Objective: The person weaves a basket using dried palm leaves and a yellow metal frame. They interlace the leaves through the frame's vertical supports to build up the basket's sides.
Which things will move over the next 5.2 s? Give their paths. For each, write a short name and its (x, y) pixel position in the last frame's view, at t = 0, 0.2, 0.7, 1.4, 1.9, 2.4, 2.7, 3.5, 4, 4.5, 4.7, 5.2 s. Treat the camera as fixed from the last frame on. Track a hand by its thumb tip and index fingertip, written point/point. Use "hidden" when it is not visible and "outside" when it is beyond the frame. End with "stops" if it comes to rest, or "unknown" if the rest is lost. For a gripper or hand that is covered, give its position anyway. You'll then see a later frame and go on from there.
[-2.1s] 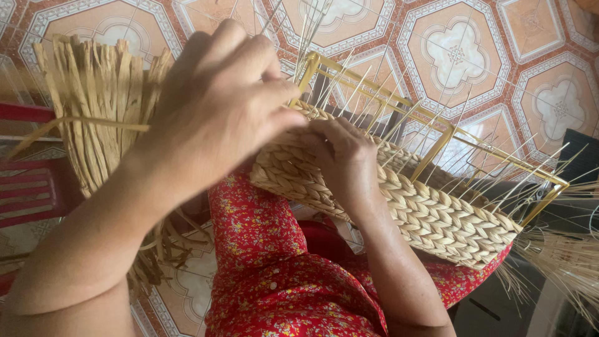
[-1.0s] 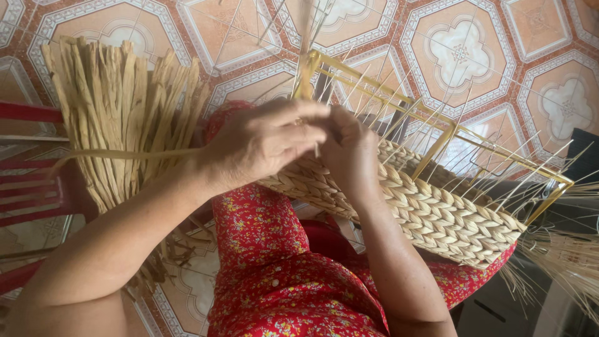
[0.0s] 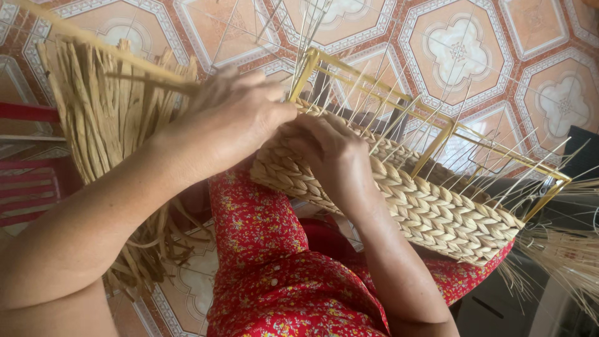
woven basket with yellow metal frame: (399, 168) (399, 170) (397, 170) (395, 173) (395, 173) (395, 175) (394, 174) (397, 175) (391, 172) (389, 169) (385, 167) (384, 167)
long dried palm leaf strip: (108, 49) (209, 28) (335, 45) (257, 147) (92, 153) (120, 143) (128, 162) (255, 142) (226, 145) (226, 145) (163, 105) (113, 144)
short dried palm leaf strip: (154, 82) (153, 54) (218, 89) (146, 112) (129, 120) (314, 45) (313, 48) (356, 49) (204, 90) (183, 94) (173, 52) (144, 85)
left hand: (278, 112)/(281, 114) (311, 119)/(290, 104) (307, 111)/(301, 119) (265, 116)/(251, 108) (244, 140)/(244, 134) (276, 109)/(275, 112) (267, 118)/(272, 112) (282, 99)/(293, 101) (214, 64)/(215, 63) (257, 160)/(244, 148) (264, 134)/(259, 120) (257, 132)/(253, 124)
right hand: (293, 137)/(295, 120) (307, 123)/(305, 118) (317, 123)/(320, 120) (303, 116)/(304, 114) (273, 142)/(274, 123) (303, 119)/(314, 107) (302, 117)/(312, 108) (292, 123)/(290, 113) (315, 103)/(310, 99) (254, 121)/(277, 120) (249, 99)/(274, 113) (243, 121)/(254, 121)

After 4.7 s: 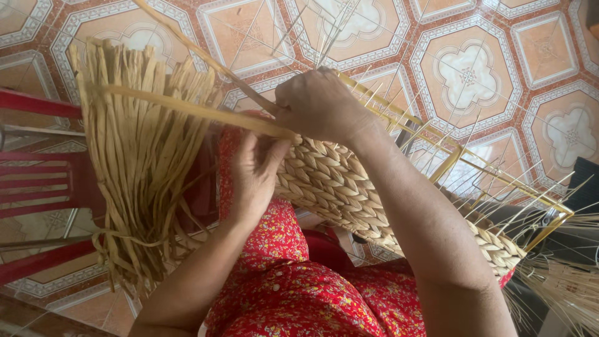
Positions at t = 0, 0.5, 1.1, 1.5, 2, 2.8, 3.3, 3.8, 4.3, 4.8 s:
woven basket with yellow metal frame: (404, 184) (405, 184) (415, 184) (412, 195) (412, 201) (430, 193) (401, 196) stops
long dried palm leaf strip: (192, 108) (144, 141) (191, 136) (170, 118) (192, 82) (191, 105) (317, 289) (307, 290) (295, 279) (315, 276)
short dried palm leaf strip: (206, 58) (177, 87) (338, 63) (330, 67) (319, 65) (383, 196) (350, 198) (379, 75) (377, 154) (327, 149)
left hand: (286, 143)/(283, 129) (280, 140)/(277, 132) (291, 124)/(302, 125) (299, 150)/(300, 146) (290, 137)/(295, 145) (287, 135)/(282, 135) (288, 140)/(300, 139) (303, 138)/(295, 133) (310, 131)/(311, 137) (307, 131)/(309, 136)
right hand: (274, 107)/(296, 122) (267, 128)/(276, 129) (330, 128)/(325, 110) (318, 137)/(330, 112) (327, 144)/(329, 112) (353, 226)/(348, 223) (346, 200)/(332, 195) (321, 128)/(316, 132) (331, 164)/(353, 152) (324, 156)/(335, 157)

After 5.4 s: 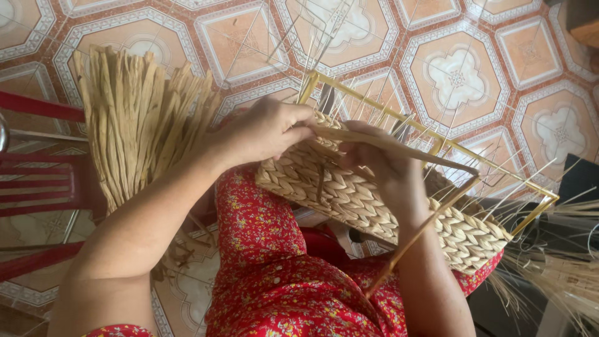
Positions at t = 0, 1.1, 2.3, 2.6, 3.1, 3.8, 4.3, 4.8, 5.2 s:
long dried palm leaf strip: (440, 162) (348, 219) (378, 137) (345, 205) (355, 211) (428, 131) (385, 172) (408, 201) (434, 207)
short dried palm leaf strip: (328, 153) (346, 162) (337, 161) (370, 153) (352, 159) (350, 166) (353, 195) (353, 195) (343, 171)
left hand: (311, 134)/(310, 135) (313, 117)/(313, 109) (327, 134)/(337, 114) (334, 133)/(335, 138) (334, 121)/(336, 125) (343, 140)/(338, 140) (347, 152)/(345, 153) (352, 119)/(348, 121) (352, 136)/(349, 130)
right hand: (361, 143)/(351, 133) (354, 179)/(373, 165) (350, 135)/(344, 127) (336, 168)/(341, 162) (355, 166)/(359, 164) (372, 155)/(365, 141) (394, 166)/(392, 161) (361, 187)/(390, 174) (329, 178)/(348, 160)

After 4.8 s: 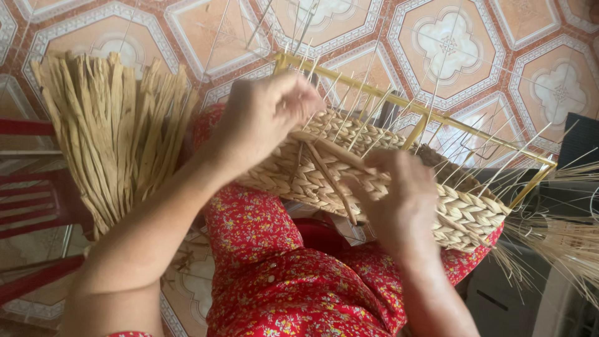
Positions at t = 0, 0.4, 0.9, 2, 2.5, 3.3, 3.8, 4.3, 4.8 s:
long dried palm leaf strip: (393, 185) (420, 190) (438, 188) (374, 189) (430, 178) (353, 187) (356, 180) (435, 208) (393, 217)
short dried palm leaf strip: (332, 184) (321, 161) (354, 150) (367, 159) (378, 163) (396, 171) (428, 185) (409, 175) (392, 166)
left hand: (323, 105)/(319, 107) (329, 122)/(326, 116) (333, 143)/(330, 149) (342, 126)/(341, 130) (354, 150)/(347, 152) (357, 151)/(362, 154) (357, 144)/(360, 136) (357, 144)/(355, 147) (377, 149)/(367, 152)
right hand: (342, 176)/(371, 159) (309, 169)/(326, 149) (354, 149)/(356, 143) (383, 168)/(385, 160) (399, 177)/(399, 170) (404, 189)/(420, 178) (357, 204)/(375, 183) (371, 154)/(370, 151) (376, 171)/(386, 162)

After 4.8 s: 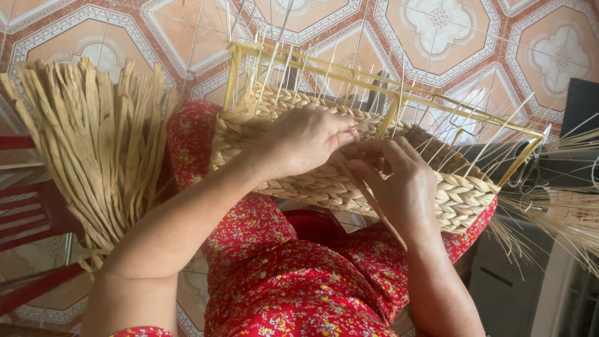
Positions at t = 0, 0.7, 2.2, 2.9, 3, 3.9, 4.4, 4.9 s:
woven basket with yellow metal frame: (358, 146) (355, 152) (345, 148) (350, 146) stops
long dried palm leaf strip: (374, 204) (353, 192) (353, 192) (353, 192) (353, 192) (344, 172) (433, 139) (452, 129)
dried palm leaf strip: hidden (80, 159) (463, 254) (392, 231) (390, 231) (394, 257) (385, 238) (358, 236)
left hand: (353, 136)/(344, 141) (89, 140)/(86, 136) (331, 173)/(331, 159) (327, 149)/(320, 148) (325, 151)/(318, 150) (336, 138)/(336, 139) (336, 142)/(334, 140) (344, 145)/(344, 151)
right hand: (351, 160)/(361, 149) (442, 195)/(441, 190) (496, 201)/(494, 194) (353, 152)/(360, 145) (350, 156)/(357, 147) (354, 190)/(358, 175) (366, 150)/(364, 136) (383, 172)/(395, 145)

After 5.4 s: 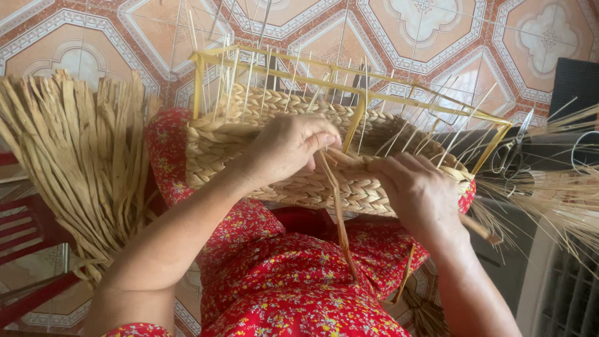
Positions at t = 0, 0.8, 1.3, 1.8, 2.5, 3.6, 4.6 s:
long dried palm leaf strip: (421, 192) (414, 161) (422, 165) (429, 127) (382, 143) (405, 166) (388, 178)
dried palm leaf strip: (343, 234) (428, 149) (489, 161) (355, 236) (357, 233) (451, 207) (419, 170)
left hand: (332, 135)/(337, 139) (339, 140)/(328, 150) (338, 148)/(333, 150) (342, 163)/(335, 162) (334, 142)/(340, 145) (343, 164)/(352, 148) (357, 138)/(361, 138)
right hand: (369, 175)/(371, 170) (457, 176)/(456, 166) (419, 177)/(422, 161) (350, 145)/(354, 132) (373, 126)/(378, 127) (414, 192)/(404, 185) (396, 176)/(410, 164)

